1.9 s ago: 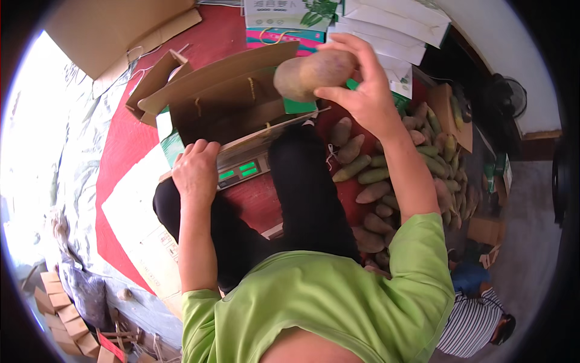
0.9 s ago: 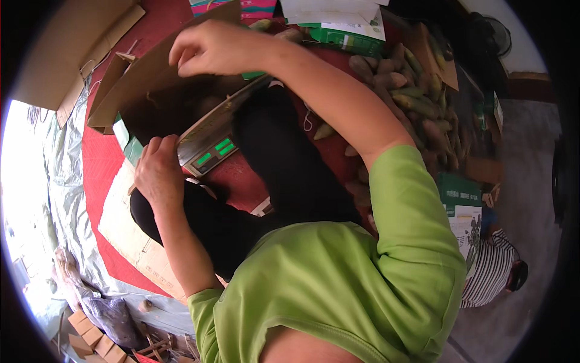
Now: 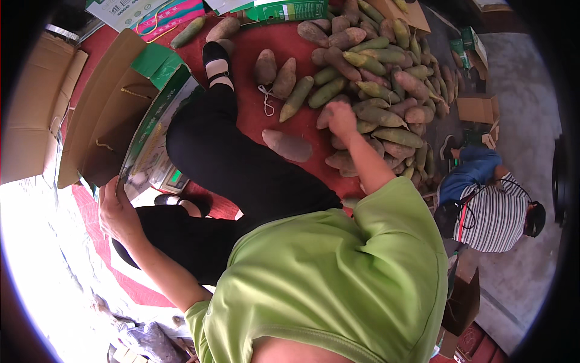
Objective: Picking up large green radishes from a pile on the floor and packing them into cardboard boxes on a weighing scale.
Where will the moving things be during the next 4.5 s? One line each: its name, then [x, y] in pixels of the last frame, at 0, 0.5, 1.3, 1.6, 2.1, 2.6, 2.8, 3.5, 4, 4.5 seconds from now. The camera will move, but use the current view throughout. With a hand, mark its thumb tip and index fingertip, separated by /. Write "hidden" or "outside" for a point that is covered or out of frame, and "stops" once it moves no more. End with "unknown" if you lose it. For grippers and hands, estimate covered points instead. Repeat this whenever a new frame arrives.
green cardboard gift box: [131, 123] [125, 127] [114, 139] [116, 139] [117, 139] [123, 127] [123, 127] [118, 130] [115, 139] [113, 146]
large green radish: [381, 117] [382, 120] [203, 12] [61, 145] hidden hidden hidden [155, 125] [155, 125] hidden
pinkish-brown radish: [286, 145] [286, 145] [286, 145] [286, 145] [286, 145] [286, 145] [286, 145] [257, 87] [224, 24] [98, 122]
left hand: [118, 180]/[118, 175] [121, 187]/[120, 178] [130, 189]/[130, 182] unknown
right hand: [332, 117]/[330, 109] [365, 114]/[362, 109] outside [106, 102]/[83, 79] [116, 97]/[110, 77] [293, 113]/[293, 104] [293, 130]/[293, 117] [292, 144]/[290, 120] [253, 32]/outside [126, 123]/[92, 102]

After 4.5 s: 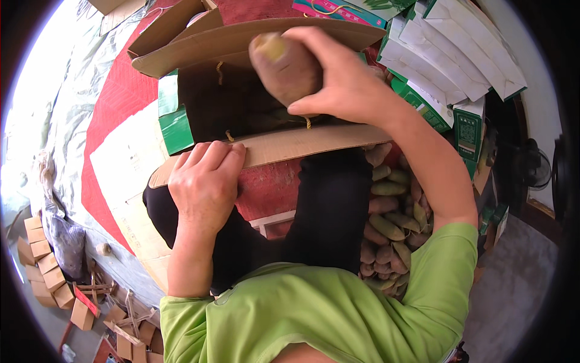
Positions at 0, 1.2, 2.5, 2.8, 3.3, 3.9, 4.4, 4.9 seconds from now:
green cardboard gift box: [258, 100] [284, 98] [288, 92] [291, 93] [283, 88] [265, 97] [272, 95] [294, 94]
pinkish-brown radish: [285, 68] [292, 88] stops
long green radish: [381, 172] [381, 172] [381, 172] [375, 177] [383, 181] [363, 85] hidden hidden
left hand: [233, 162]/[238, 149] [220, 144]/[222, 134] [217, 143]/[220, 134] [225, 149]/[230, 138] [239, 150]/[238, 140] [248, 146]/[244, 143] [243, 143]/[239, 137] [237, 140]/[235, 132]
right hand: [300, 102]/[290, 36] [334, 202]/[338, 194] [354, 177]/[358, 182] [357, 174]/[361, 181] [371, 190]/[372, 188] [390, 116]/[393, 75] [301, 76]/[301, 44] [377, 172]/[378, 169]

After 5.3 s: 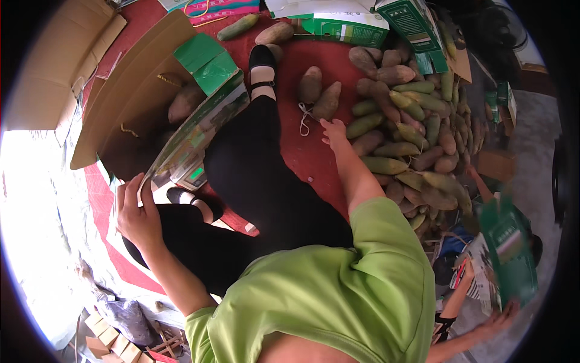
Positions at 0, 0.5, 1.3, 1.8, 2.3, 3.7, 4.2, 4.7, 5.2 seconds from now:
green cardboard gift box: [163, 104] [162, 110] [145, 128] [143, 136] [155, 133] [147, 126] [143, 130] [144, 142] [144, 153]
tapered brownish radish: [327, 101] [330, 103] [272, 31] [133, 138] hidden [128, 168] [128, 168] hidden hidden
brownish radish: hidden hidden [322, 146] [322, 146] [322, 146] [317, 135] [330, 103] [110, 74] hidden
left hand: [145, 180]/[141, 175] [153, 186]/[146, 178] [157, 181]/[148, 176] [153, 177]/[146, 171] [149, 175]/[144, 168] [151, 184]/[143, 183] [153, 177]/[145, 174] [152, 176]/[144, 172] [134, 183]/[128, 179]
right hand: [320, 119]/[331, 119] [323, 106]/[330, 110] [314, 60]/[309, 33] [141, 124]/[155, 99] [328, 85]/[324, 78] [316, 151]/[328, 143] [330, 109]/[333, 102] [167, 79]/[155, 34] [217, 73]/[211, 53]

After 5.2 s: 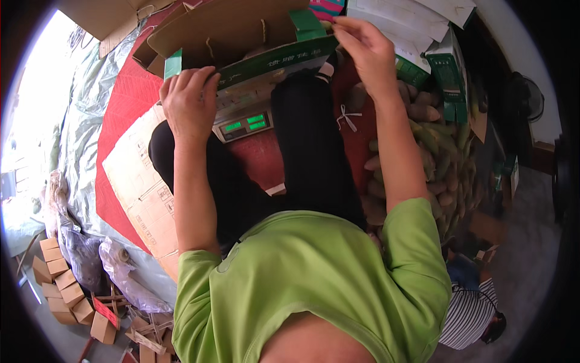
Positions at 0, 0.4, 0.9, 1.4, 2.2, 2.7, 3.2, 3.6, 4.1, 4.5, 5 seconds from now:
green cardboard gift box: [249, 54] [257, 68] [260, 69] [274, 57] [247, 38] [226, 44] [164, 62] [113, 158] [167, 252] [174, 248] [195, 245]
pinkish-brown radish: [268, 54] [268, 54] [268, 54] [268, 54] [268, 54] [268, 54] [227, 58] [150, 140] hidden hidden hidden
left hand: [216, 76]/[213, 70] [212, 75]/[208, 67] [212, 76]/[206, 67] [207, 76]/[206, 65] [225, 81]/[222, 76] [228, 85]/[225, 84] [160, 115]/[157, 113] [120, 214]/[120, 214] [150, 284]/[148, 280] [147, 236]/[146, 232] [195, 136]/[201, 125]
right hand: [339, 34]/[337, 22] [346, 159]/[345, 156] [333, 173]/[333, 174] [328, 176]/[328, 177] [353, 26]/[355, 16] outside outside [132, 83]/[131, 80] [151, 209]/[152, 205] [144, 168]/[144, 161] [345, 34]/[340, 32]

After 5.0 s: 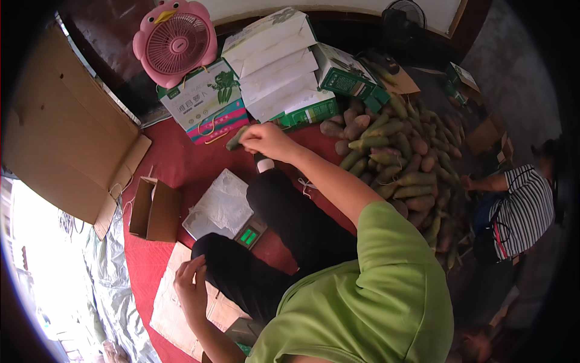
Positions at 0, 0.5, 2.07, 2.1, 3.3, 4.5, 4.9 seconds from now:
green and white cardboard gift box: [349, 75] [349, 75] [348, 73] [348, 73] [358, 36] [194, 178] [204, 196]
left hand: [202, 267]/[202, 259] [246, 228]/[246, 223] [234, 230]/[234, 230] [234, 231]/[234, 230] [211, 239]/[208, 229] [165, 245]/[164, 239] [157, 259]/[157, 255]
right hand: [244, 144]/[241, 144] [313, 125]/[313, 126] [352, 75]/[349, 83] [353, 76]/[350, 83] [407, 98]/[396, 89] [258, 158]/[250, 153] [259, 166]/[252, 160]

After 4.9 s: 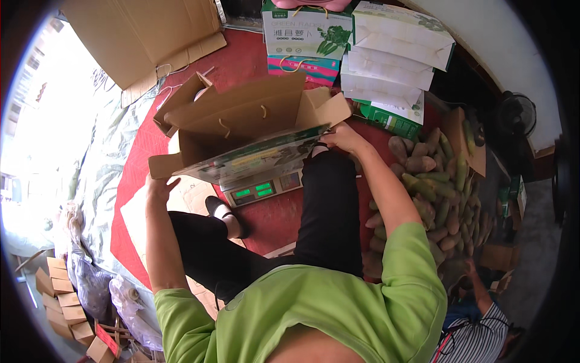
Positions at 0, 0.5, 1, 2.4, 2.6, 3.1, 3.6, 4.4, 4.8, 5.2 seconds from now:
green and white cardboard gift box: [249, 132] [252, 136] [254, 132] [258, 135] [255, 134] [252, 141] [251, 134] [259, 127] [257, 121] [253, 120]
long pinkish radish: hidden hidden hidden [350, 220] [350, 219] [366, 171] [256, 121] hidden hidden hidden
pale pink radish: hidden hidden [394, 175] [372, 150] stops
left hand: [165, 164]/[167, 160] [191, 165]/[183, 143] [210, 175]/[216, 164] [210, 182]/[218, 169] [210, 179]/[217, 168] [210, 181]/[216, 171] [209, 179]/[213, 170] [207, 179]/[214, 164] [203, 178]/[209, 164] [203, 176]/[208, 164]
right hand: [321, 139]/[316, 128] [350, 160]/[349, 149] [329, 232]/[328, 228] [357, 234]/[364, 219] [356, 233]/[364, 220] [374, 186]/[378, 179] [272, 136]/[281, 117] [370, 179]/[373, 174] [396, 237]/[399, 232] [395, 239]/[396, 233]

